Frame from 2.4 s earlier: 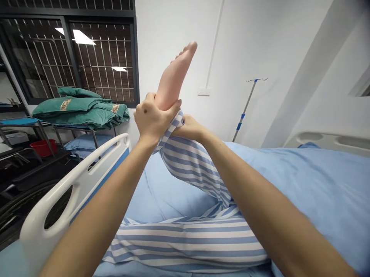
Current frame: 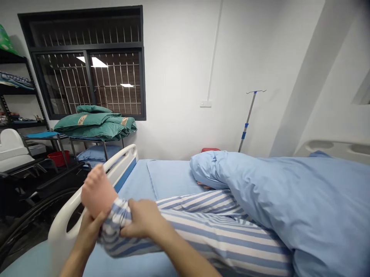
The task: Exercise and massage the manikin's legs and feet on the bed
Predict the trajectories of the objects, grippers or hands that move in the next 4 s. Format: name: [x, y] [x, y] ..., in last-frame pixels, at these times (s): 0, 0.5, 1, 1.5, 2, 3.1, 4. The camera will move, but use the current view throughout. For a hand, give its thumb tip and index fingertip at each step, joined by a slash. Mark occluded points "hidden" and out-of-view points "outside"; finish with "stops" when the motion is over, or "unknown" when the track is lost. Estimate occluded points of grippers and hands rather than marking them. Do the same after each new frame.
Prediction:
manikin leg in striped pajamas: [194, 233] [201, 214] [195, 247] [195, 259] [198, 248] [191, 250] [206, 235]
right hand: [122, 237]/[129, 212] [162, 183]/[162, 169] [117, 254]/[124, 230] outside/[126, 267] [118, 261]/[127, 234] [125, 273]/[131, 246] [133, 231]/[142, 212]

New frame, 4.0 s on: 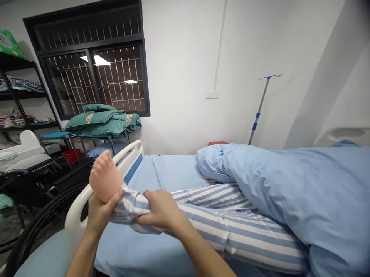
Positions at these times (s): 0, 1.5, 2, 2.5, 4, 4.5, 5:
manikin leg in striped pajamas: [197, 198] [197, 198] [197, 198] [197, 198] [197, 198] [191, 190] [193, 192]
manikin leg in striped pajamas: [208, 227] [200, 236] [200, 245] [193, 247] stops
right hand: [138, 220]/[146, 204] [142, 244]/[142, 235] [136, 256]/[142, 236] [128, 255]/[132, 230] [183, 215]/[183, 217] [192, 215]/[193, 215] [191, 218]/[193, 218]

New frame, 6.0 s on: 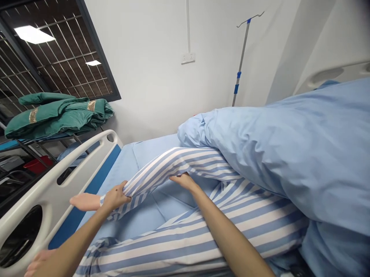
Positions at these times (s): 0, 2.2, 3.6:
manikin leg in striped pajamas: [171, 163] [171, 173] [182, 150]
left hand: [128, 196]/[128, 186] [130, 205]/[128, 199] [156, 198]/[151, 190]

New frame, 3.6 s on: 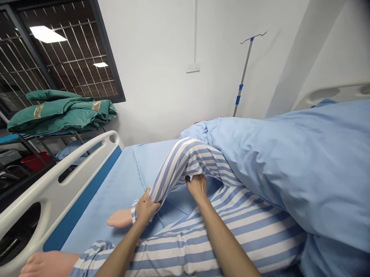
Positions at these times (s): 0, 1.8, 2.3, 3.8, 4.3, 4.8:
manikin leg in striped pajamas: [184, 155] [171, 174] [188, 150] [168, 178] [168, 188] [166, 188]
left hand: [156, 202]/[151, 194] [125, 206]/[127, 196] [157, 195]/[155, 185] [114, 196]/[119, 187] [120, 204]/[122, 195] [128, 241]/[131, 216]
right hand: [189, 176]/[191, 174] [179, 190]/[178, 186] [190, 175]/[194, 173] [179, 199]/[181, 196] [181, 204]/[179, 196] [182, 200]/[181, 201]

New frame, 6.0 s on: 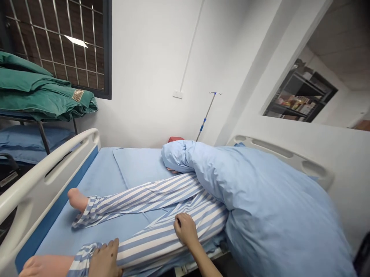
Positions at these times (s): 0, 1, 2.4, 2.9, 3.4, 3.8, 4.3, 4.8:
manikin leg in striped pajamas: [159, 240] [157, 242] [190, 213] [201, 202] [191, 213] [165, 236] [165, 238] [176, 226]
right hand: [179, 220]/[176, 223] [181, 223]/[176, 220] [207, 245]/[207, 243] [221, 232]/[217, 227] [205, 244]/[202, 236] [174, 255]/[174, 250] [172, 258]/[173, 252] [191, 254]/[190, 253]

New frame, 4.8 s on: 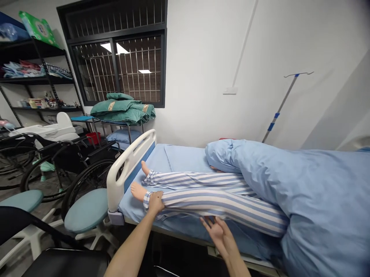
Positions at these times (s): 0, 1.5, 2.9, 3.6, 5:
manikin leg in striped pajamas: [208, 203] [214, 201] [229, 192] [227, 185] [202, 197]
right hand: [215, 217]/[215, 218] [220, 217]/[223, 216] [234, 208]/[230, 204] [234, 200]/[235, 200] [202, 209]/[202, 208]

